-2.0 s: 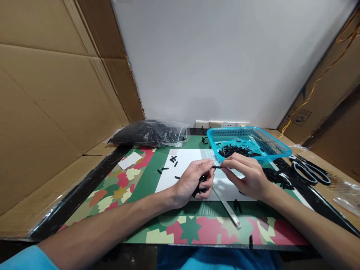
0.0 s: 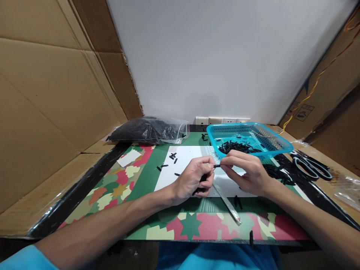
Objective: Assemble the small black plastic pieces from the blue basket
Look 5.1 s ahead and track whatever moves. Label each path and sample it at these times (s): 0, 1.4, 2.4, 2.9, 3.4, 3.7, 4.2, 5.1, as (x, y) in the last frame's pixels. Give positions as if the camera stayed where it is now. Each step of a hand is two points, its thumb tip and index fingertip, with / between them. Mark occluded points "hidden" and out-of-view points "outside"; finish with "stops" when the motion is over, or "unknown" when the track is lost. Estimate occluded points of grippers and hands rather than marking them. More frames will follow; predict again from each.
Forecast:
left hand: (217, 163)/(211, 171) (218, 163)/(210, 171) (221, 166)/(217, 177) stops

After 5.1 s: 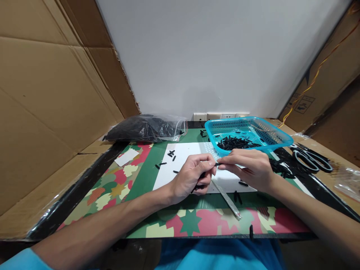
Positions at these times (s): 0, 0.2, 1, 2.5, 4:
handful of black plastic pieces: (200, 180) (196, 178) (203, 188) (200, 175) (199, 176)
left hand: (217, 161)/(213, 173) (209, 152)/(212, 168) (215, 157)/(220, 173) (214, 154)/(212, 173) (212, 154)/(212, 166)
right hand: (222, 168)/(220, 166) (228, 160)/(232, 168) (213, 187)/(209, 181) (221, 162)/(219, 163) (224, 161)/(221, 162)

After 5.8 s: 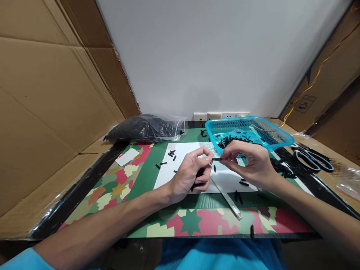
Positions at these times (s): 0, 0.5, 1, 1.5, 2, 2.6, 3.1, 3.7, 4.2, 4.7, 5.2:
small black plastic piece: (217, 159) (217, 159) (218, 161) (219, 160) (219, 160) (220, 158) (220, 159) (221, 162) (221, 169) (219, 163) (217, 164)
left hand: (212, 155)/(208, 163) (214, 154)/(208, 162) (216, 160)/(212, 164) (215, 159)/(212, 163) (216, 159)/(213, 163) (215, 158)/(212, 163) (215, 160)/(213, 163) (221, 167)/(215, 170) (221, 169)/(216, 179) (216, 161)/(213, 171) (217, 163)/(213, 174)
right hand: (222, 161)/(222, 161) (223, 164)/(220, 160) (223, 165)/(222, 163) (222, 166)/(223, 162) (223, 166)/(224, 162) (225, 164)/(229, 159) (225, 165)/(225, 160) (226, 166)/(225, 166) (223, 175)/(222, 176) (225, 166)/(222, 163) (220, 167)/(220, 165)

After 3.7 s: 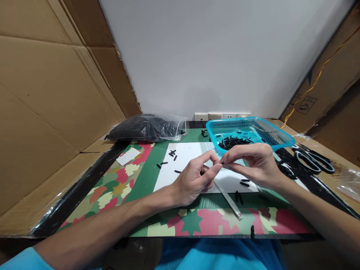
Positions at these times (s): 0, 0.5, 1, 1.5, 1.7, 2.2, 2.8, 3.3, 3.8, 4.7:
handful of black plastic pieces: (202, 174) (202, 175) (201, 178) (199, 175) (197, 174) (195, 172) (202, 187) (199, 175) (196, 181) (200, 176)
small black plastic piece: (222, 162) (222, 169) (220, 163) (218, 165) (218, 164) hidden hidden hidden hidden hidden
small black plastic piece: hidden hidden hidden hidden hidden hidden hidden hidden (215, 167) (218, 157)
left hand: (222, 167)/(216, 170) (222, 170)/(217, 179) (217, 162)/(214, 171) (219, 163)/(214, 174) (218, 164)/(214, 174) (206, 146)/(211, 159) (207, 152)/(218, 162) (209, 148)/(214, 162) (216, 160)/(212, 174) (214, 154)/(214, 165)
right hand: (226, 167)/(226, 166) (224, 175)/(223, 177) (226, 166)/(223, 163) (221, 167)/(221, 165) (221, 166)/(221, 168) (237, 144)/(233, 144) (214, 182)/(206, 184) (223, 169)/(214, 174) (224, 169)/(220, 172) (226, 160)/(221, 159)

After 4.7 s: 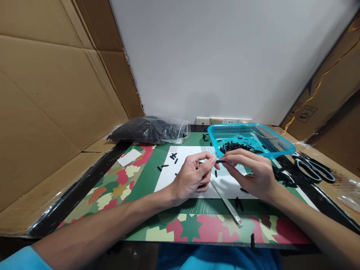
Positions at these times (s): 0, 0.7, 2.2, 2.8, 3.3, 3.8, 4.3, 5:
handful of black plastic pieces: (202, 180) (202, 178) (204, 179) (204, 178) (204, 180) (203, 177) (201, 173) (200, 172)
left hand: (216, 158)/(216, 169) (215, 157)/(216, 168) (216, 160)/(216, 175) (215, 160)/(217, 175) (217, 161)/(216, 176) (218, 162)/(221, 174) (222, 167)/(226, 171) (220, 164)/(219, 172)
right hand: (228, 164)/(223, 164) (228, 164)/(222, 164) (227, 167)/(226, 173) (226, 167)/(226, 175) (226, 168)/(226, 175) (226, 167)/(226, 174) (227, 164)/(221, 165) (227, 167)/(222, 168)

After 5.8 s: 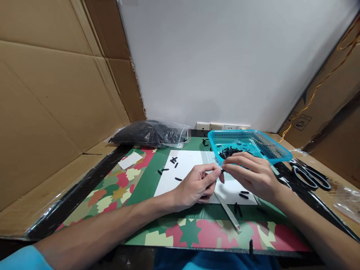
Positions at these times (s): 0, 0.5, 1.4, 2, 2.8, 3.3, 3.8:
handful of black plastic pieces: (203, 182) (203, 190) (202, 188) (202, 191) (202, 191) (203, 184) (204, 183)
left hand: (220, 170)/(220, 182) (210, 159)/(224, 180) (220, 167)/(219, 184) (223, 175)/(217, 185) (220, 170)/(218, 178) (218, 166)/(217, 177) (217, 164)/(220, 177)
right hand: (232, 169)/(221, 170) (234, 158)/(229, 151) (234, 168)/(229, 170) (228, 173)/(223, 168) (231, 171)/(225, 170) (229, 171)/(223, 169) (230, 171)/(226, 173)

